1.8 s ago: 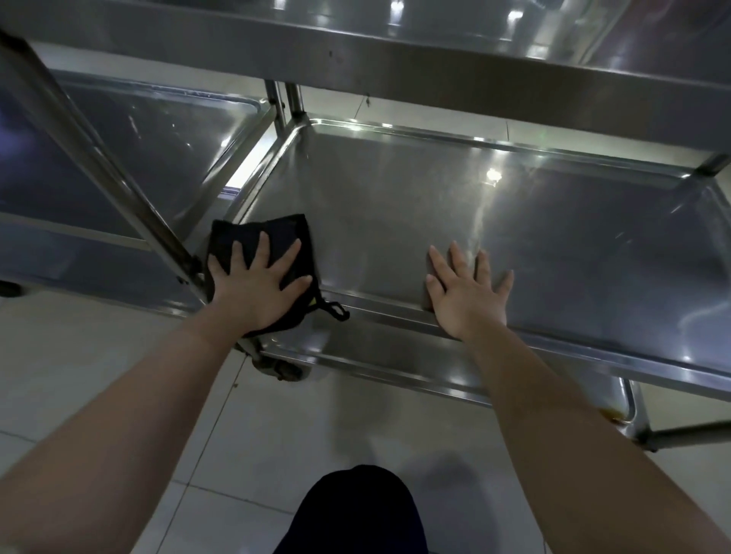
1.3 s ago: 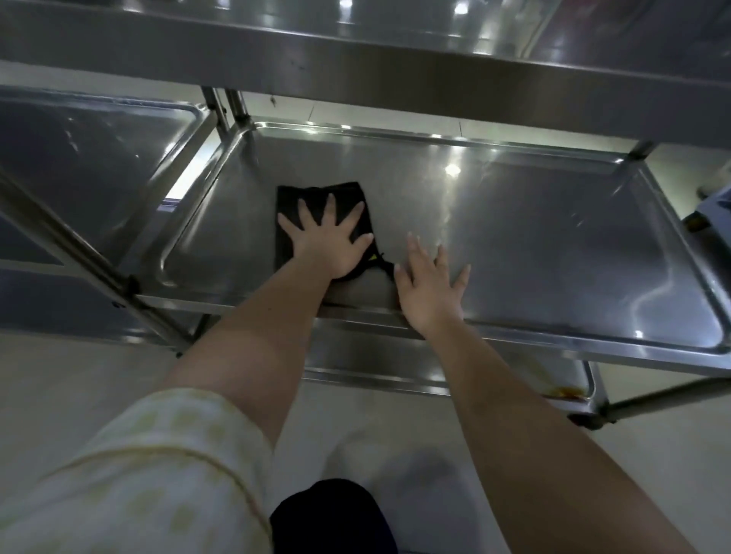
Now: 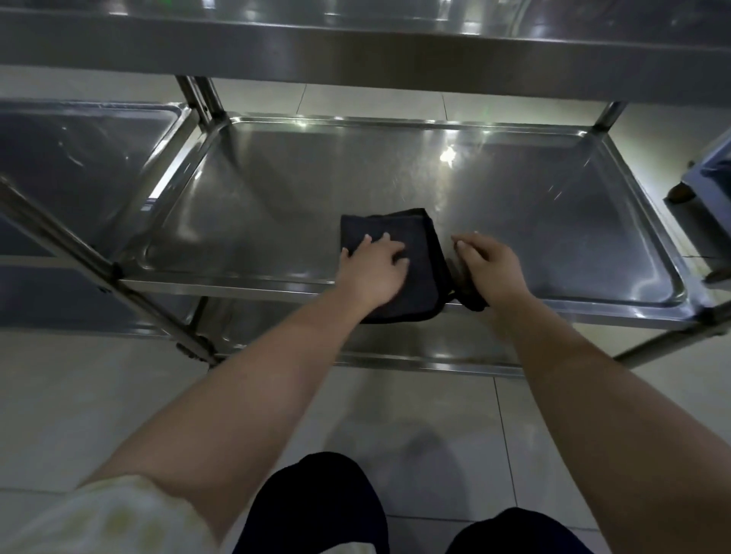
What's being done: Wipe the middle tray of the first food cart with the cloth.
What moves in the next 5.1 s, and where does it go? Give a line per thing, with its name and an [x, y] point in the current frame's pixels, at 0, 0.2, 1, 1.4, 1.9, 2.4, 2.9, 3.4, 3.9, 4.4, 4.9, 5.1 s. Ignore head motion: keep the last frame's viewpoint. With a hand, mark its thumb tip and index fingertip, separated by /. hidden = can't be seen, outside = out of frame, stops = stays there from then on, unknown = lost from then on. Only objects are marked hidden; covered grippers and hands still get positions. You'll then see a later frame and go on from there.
dark folded cleaning cloth: [394, 265] [389, 266] [433, 304] [467, 312] [551, 317] [592, 381] [552, 364] [545, 335] [544, 333] [512, 325] [456, 299] [526, 300]
left hand: [405, 257]/[406, 241] [330, 268]/[349, 243] [402, 322]/[408, 317] [446, 323]/[444, 322] [531, 272]/[530, 274] [581, 354]/[584, 347] [523, 332]/[524, 326] [484, 332]/[489, 318] [426, 314]/[425, 293] [428, 312]/[427, 292] [423, 311]/[414, 285] [427, 311]/[418, 289]
right hand: [462, 246]/[451, 240] [390, 278]/[404, 261] [480, 345]/[464, 325] [517, 346]/[504, 328] [605, 292]/[589, 279] [648, 379]/[632, 367] [596, 360]/[581, 344] [544, 373]/[539, 362] [524, 330]/[523, 309] [489, 319]/[494, 300] [431, 300]/[431, 282] [502, 292]/[508, 276]

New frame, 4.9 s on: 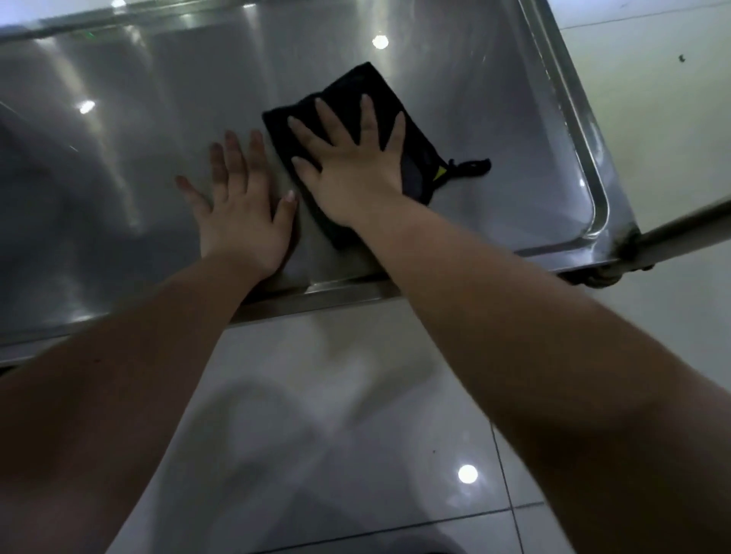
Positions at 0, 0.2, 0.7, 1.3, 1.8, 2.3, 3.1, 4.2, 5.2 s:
dark folded cleaning cloth: [354, 148] [500, 118] [480, 181] [438, 215] [334, 184] [482, 153] [451, 231] [237, 255] [167, 252]
left hand: [286, 190]/[250, 135] [295, 190]/[268, 144] [292, 189]/[266, 144] [259, 200]/[247, 158] [165, 225]/[158, 180] [168, 228]/[160, 182] [169, 227]/[156, 183] [210, 230]/[190, 173] [215, 265]/[197, 203]
right hand: [294, 162]/[293, 122] [448, 111]/[459, 71] [432, 191]/[438, 141] [389, 218]/[395, 168] [264, 180]/[281, 136] [423, 137]/[455, 101] [380, 228]/[407, 176] [253, 198]/[250, 148] [261, 220]/[267, 173]

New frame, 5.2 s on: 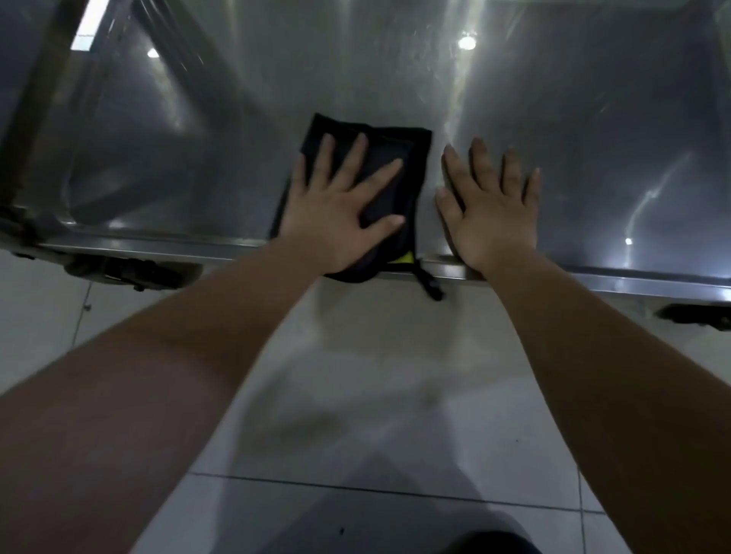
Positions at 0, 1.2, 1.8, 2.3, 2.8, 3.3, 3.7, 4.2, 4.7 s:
dark folded cleaning cloth: [354, 194] [210, 176] [133, 175] [239, 183] [195, 194] [106, 199] [273, 211] [121, 201] [359, 206]
left hand: [397, 216]/[393, 156] [263, 178]/[245, 128] [178, 180]/[162, 131] [277, 206]/[267, 146] [247, 205]/[227, 148] [157, 204]/[126, 151] [328, 229]/[304, 167] [164, 218]/[138, 160] [414, 225]/[388, 163]
right hand: [443, 186]/[454, 144] [349, 191]/[362, 145] [349, 195]/[355, 150] [352, 195]/[358, 151] [350, 195]/[357, 150] [352, 196]/[357, 152] [356, 194]/[360, 151] [361, 192]/[360, 150] [421, 154]/[424, 115]

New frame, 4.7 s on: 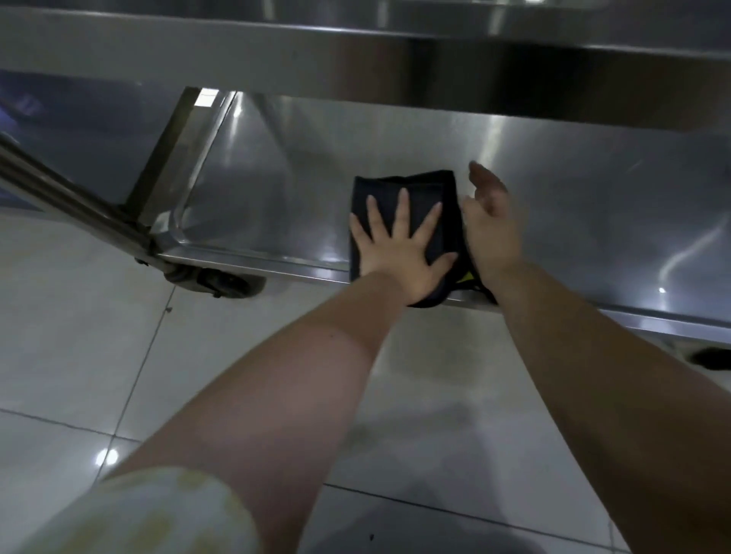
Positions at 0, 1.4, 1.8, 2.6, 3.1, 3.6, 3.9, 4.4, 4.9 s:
dark folded cleaning cloth: [408, 236] [327, 244] hidden hidden hidden hidden hidden hidden hidden
left hand: [453, 254]/[434, 203] [266, 204]/[277, 193] unknown
right hand: [463, 197]/[466, 168] [341, 265]/[358, 233] unknown

